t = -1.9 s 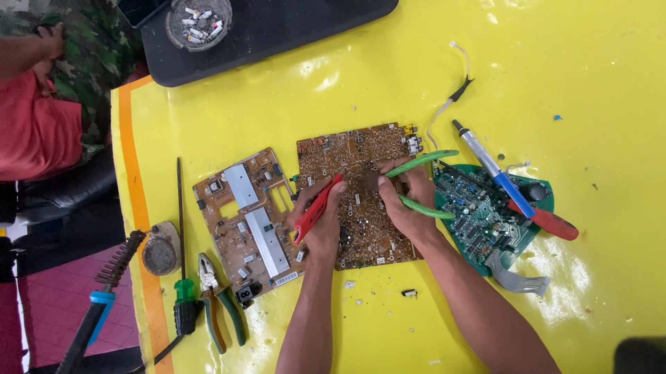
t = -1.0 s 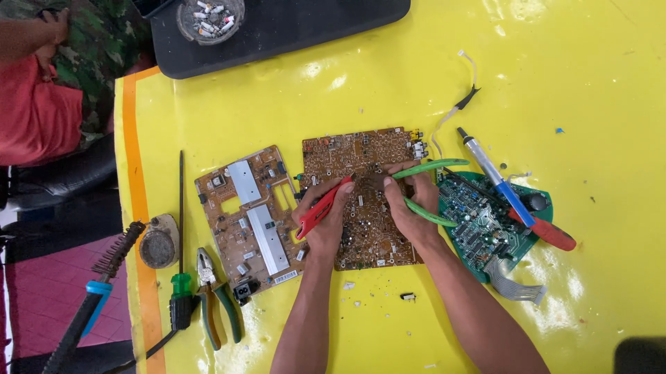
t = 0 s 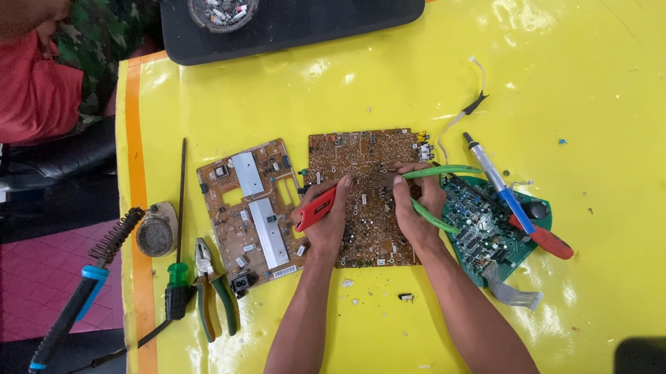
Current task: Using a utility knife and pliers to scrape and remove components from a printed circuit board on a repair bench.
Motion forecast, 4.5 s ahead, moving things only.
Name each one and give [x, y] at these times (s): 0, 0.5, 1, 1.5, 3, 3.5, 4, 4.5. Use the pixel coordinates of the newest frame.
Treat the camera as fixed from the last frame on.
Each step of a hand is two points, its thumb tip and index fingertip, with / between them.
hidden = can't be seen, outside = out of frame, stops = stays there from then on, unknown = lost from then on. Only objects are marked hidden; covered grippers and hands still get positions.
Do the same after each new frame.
green-handled cutting pliers: [420, 190] [421, 189] [423, 189] [425, 189] [440, 188] [441, 186] [435, 186] [428, 185]
right hand: [400, 177]/[402, 173] [401, 178]/[399, 175] [405, 176]/[405, 172] [407, 176]/[406, 173] [417, 173]/[420, 170] [422, 169]/[425, 165] [414, 171]/[416, 168] [410, 171]/[412, 167]

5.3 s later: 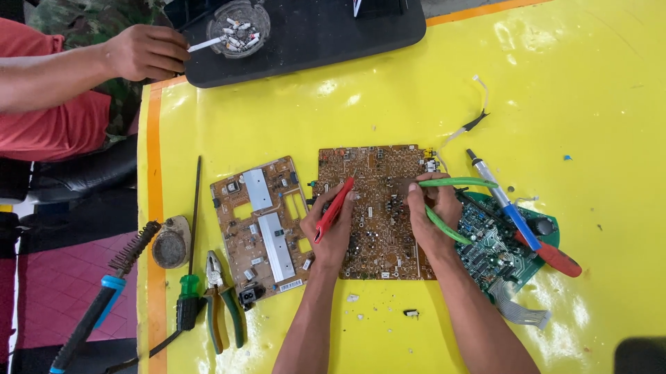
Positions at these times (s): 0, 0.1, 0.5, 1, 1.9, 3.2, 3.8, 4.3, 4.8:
red utility knife: [334, 208] [332, 207] [326, 208] [308, 213] stops
green-handled cutting pliers: [436, 199] [432, 199] [436, 202] [420, 206] stops
left hand: [354, 196]/[344, 188] [353, 195]/[342, 186] [346, 194]/[337, 185] [335, 212]/[331, 201] [337, 215]/[335, 201] [337, 212]/[336, 198] [336, 211]/[333, 197] [337, 216]/[335, 202] [339, 214]/[339, 201]
right hand: [417, 186]/[417, 181] [411, 187]/[413, 182] [414, 191]/[413, 186] [393, 200]/[396, 195] [390, 201]/[393, 197] [395, 196]/[398, 190] [391, 198]/[394, 193] stops

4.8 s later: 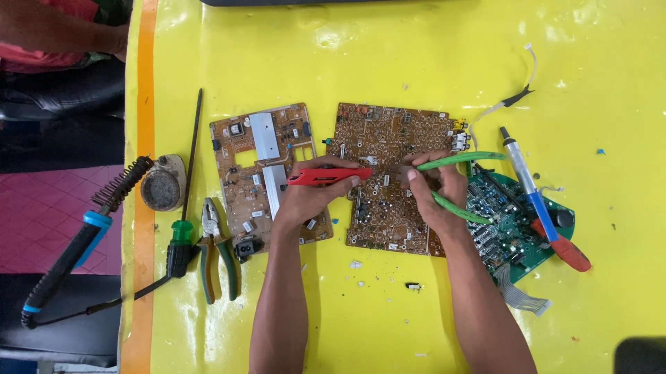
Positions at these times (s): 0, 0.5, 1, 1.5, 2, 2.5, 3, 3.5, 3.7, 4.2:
green-handled cutting pliers: [440, 180] [446, 179] stops
right hand: [413, 172]/[416, 166] [417, 169]/[422, 164] [419, 168]/[422, 162] [424, 166]/[428, 161] [426, 167]/[430, 162] [429, 166]/[431, 162] [428, 164]/[431, 160] [429, 167]/[430, 165] stops

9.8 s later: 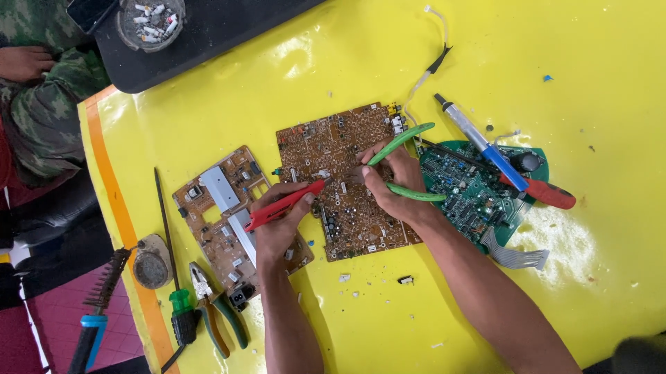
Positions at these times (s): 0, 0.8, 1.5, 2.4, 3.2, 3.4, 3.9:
right hand: [367, 168]/[366, 163] [375, 159]/[373, 156] [378, 156]/[379, 152] [375, 160]/[374, 155] [377, 161]/[374, 157] [373, 164]/[372, 160] [371, 164]/[372, 155]

